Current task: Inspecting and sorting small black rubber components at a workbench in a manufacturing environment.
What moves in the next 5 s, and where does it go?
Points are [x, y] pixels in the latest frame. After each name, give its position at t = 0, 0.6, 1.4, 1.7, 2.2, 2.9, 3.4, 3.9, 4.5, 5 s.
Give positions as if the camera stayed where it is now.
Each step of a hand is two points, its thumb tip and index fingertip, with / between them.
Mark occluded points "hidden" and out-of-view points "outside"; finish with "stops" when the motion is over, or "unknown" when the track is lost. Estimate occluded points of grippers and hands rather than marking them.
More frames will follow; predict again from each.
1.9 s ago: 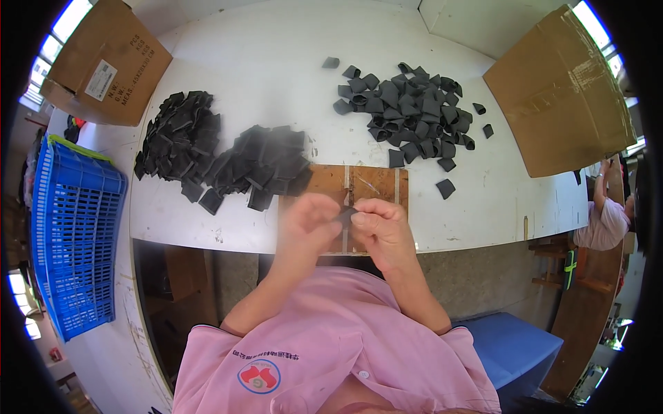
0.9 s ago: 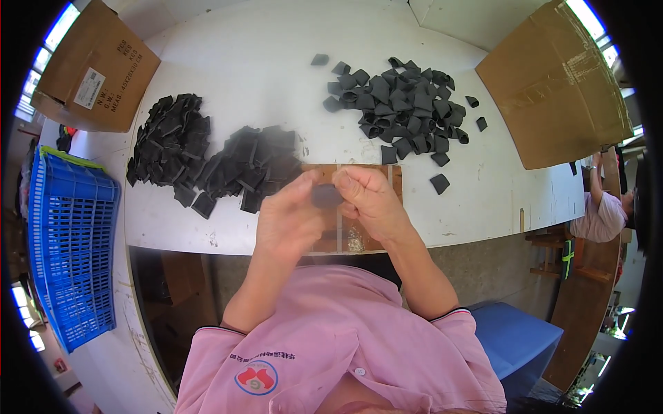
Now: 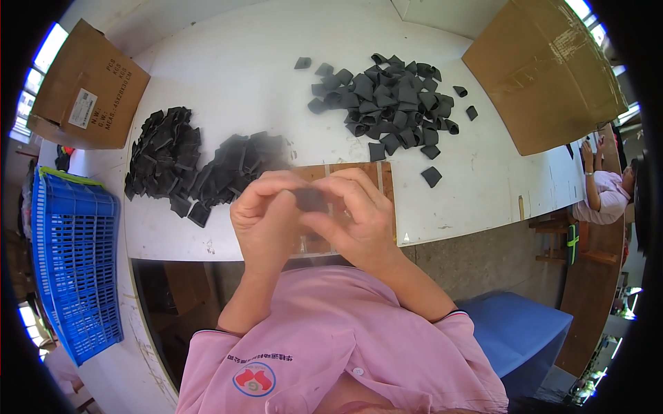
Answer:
small black fabric sleeve: [310, 199] [301, 194] [304, 197] [310, 193] [307, 193] [411, 48] stops
small black fabric sleeve: hidden hidden hidden hidden hidden hidden [266, 178] [314, 217] [320, 226] [319, 197]
left hand: [295, 197]/[298, 190] [285, 195]/[290, 184] [303, 201]/[298, 194] [305, 195]/[300, 189] [293, 190]/[295, 184] [271, 158]/[273, 156] [261, 170]/[264, 173] [303, 213]/[302, 208] [296, 219]/[300, 208] [297, 193]/[291, 166]
right hand: [303, 217]/[319, 185] [314, 203]/[317, 194] [309, 203]/[312, 194] [315, 201]/[320, 192] [315, 201]/[326, 197] [358, 189]/[344, 204] [317, 224]/[318, 221] [327, 213]/[326, 208] [329, 207]/[332, 227] [324, 178]/[324, 175]

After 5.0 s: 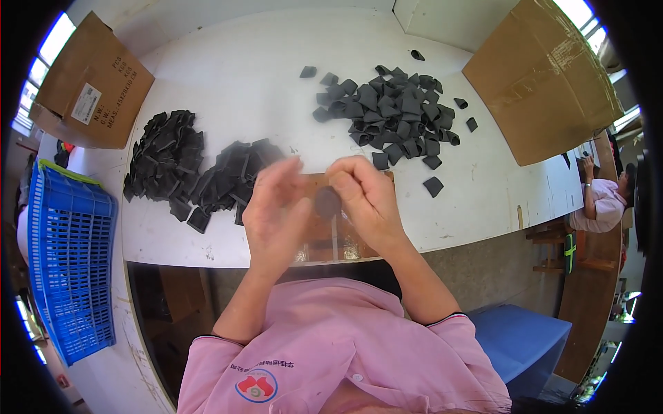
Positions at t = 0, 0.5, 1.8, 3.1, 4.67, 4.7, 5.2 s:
small black fabric sleeve: [327, 202] [301, 192] [419, 73] hidden hidden hidden hidden
small black fabric sleeve: hidden hidden hidden [325, 233] [305, 201] [305, 201] [302, 195]
left hand: [306, 196]/[300, 169] [268, 191]/[276, 186] [283, 177]/[278, 169] [311, 228]/[311, 217] [283, 201]/[286, 200] [283, 200]/[286, 197] [304, 197]/[303, 199]
right hand: [333, 182]/[332, 180] [318, 207]/[330, 191] [383, 132]/[366, 140] [333, 224]/[335, 224] [328, 206]/[331, 198] stops

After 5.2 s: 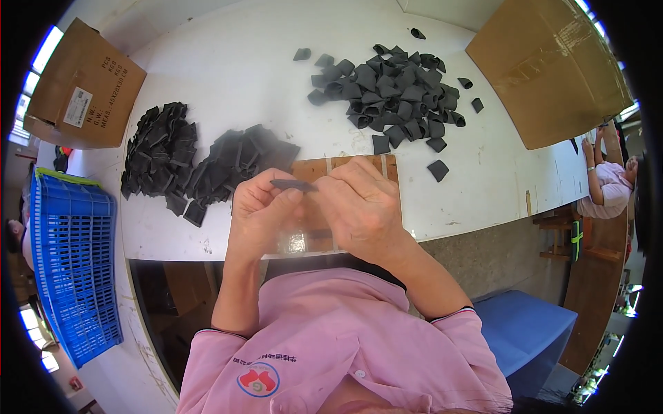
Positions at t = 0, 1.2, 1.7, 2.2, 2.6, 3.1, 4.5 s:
small black fabric sleeve: hidden [314, 206] [316, 217] [303, 189] [318, 195] [292, 186] [297, 187]
left hand: [296, 186]/[296, 188] [308, 215]/[302, 200] [305, 221]/[302, 206] [278, 189]/[285, 173] [302, 187]/[294, 155] [259, 183]/[267, 173] [301, 185]/[297, 176]
right hand: [321, 195]/[326, 188] [319, 214]/[325, 208] [326, 218]/[324, 216] [309, 163]/[314, 188] [324, 188]/[336, 167] [306, 201]/[320, 183] [305, 194]/[311, 185]

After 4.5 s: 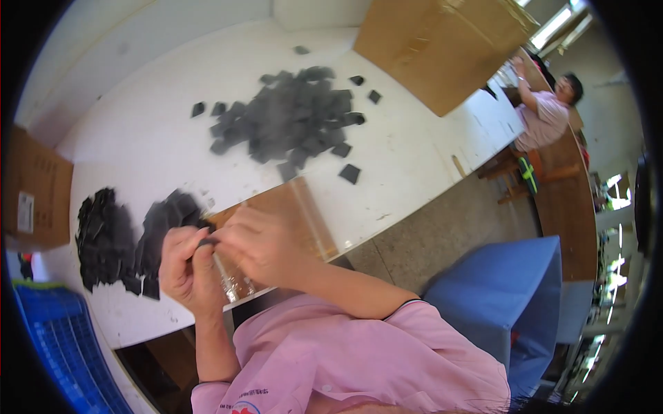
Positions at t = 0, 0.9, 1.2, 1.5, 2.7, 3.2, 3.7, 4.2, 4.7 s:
small black fabric sleeve: [208, 242] [202, 162] hidden hidden hidden hidden hidden hidden hidden
left hand: [210, 240]/[204, 234] [217, 253]/[226, 269] [245, 253]/[244, 266] [243, 249]/[241, 260] [237, 246]/[239, 258] stops
right hand: [219, 246]/[219, 237] [227, 166]/[230, 171] [304, 182]/[306, 182] [320, 206]/[325, 205] stops

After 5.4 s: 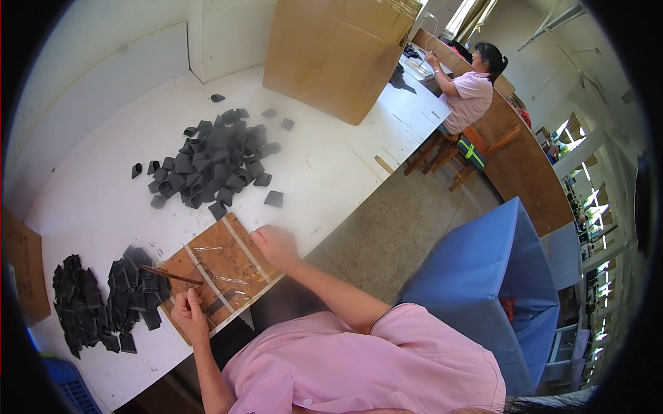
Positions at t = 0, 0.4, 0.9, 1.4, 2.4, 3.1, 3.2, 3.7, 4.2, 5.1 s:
left hand: [189, 290]/[195, 304] [189, 295]/[193, 305] [209, 346]/[288, 329] [203, 412]/[372, 393] [265, 385]/[342, 373] [259, 399]/[315, 386] [242, 405]/[295, 392] [203, 403]/[241, 395] [360, 332]/[359, 319] [167, 299]/[161, 296]

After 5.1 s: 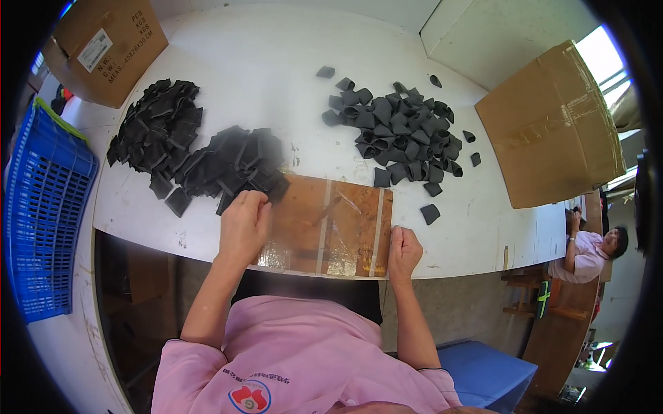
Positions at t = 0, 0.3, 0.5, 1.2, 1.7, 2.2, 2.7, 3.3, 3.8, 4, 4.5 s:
small black fabric sleeve: hidden hidden hidden [287, 227] [343, 273] [356, 261] [352, 248] [334, 253] [327, 257] [327, 247] [313, 193]
left hand: [268, 207]/[264, 199] [263, 209]/[262, 193] [262, 202]/[261, 196] [260, 225]/[262, 224] [334, 262]/[334, 260] [344, 275]/[344, 269] [334, 260]/[333, 260] [328, 248]/[324, 235] [316, 252]/[318, 244] [293, 237]/[305, 228] [287, 178]/[291, 180]
right hand: [397, 228]/[394, 232] [397, 229]/[395, 232] [397, 228]/[395, 231] [395, 229]/[393, 230] [353, 256]/[345, 260] [368, 249]/[361, 254] [351, 263]/[370, 246] [344, 252]/[347, 250] [339, 243]/[338, 262] [353, 221]/[347, 242] [337, 171]/[335, 200]

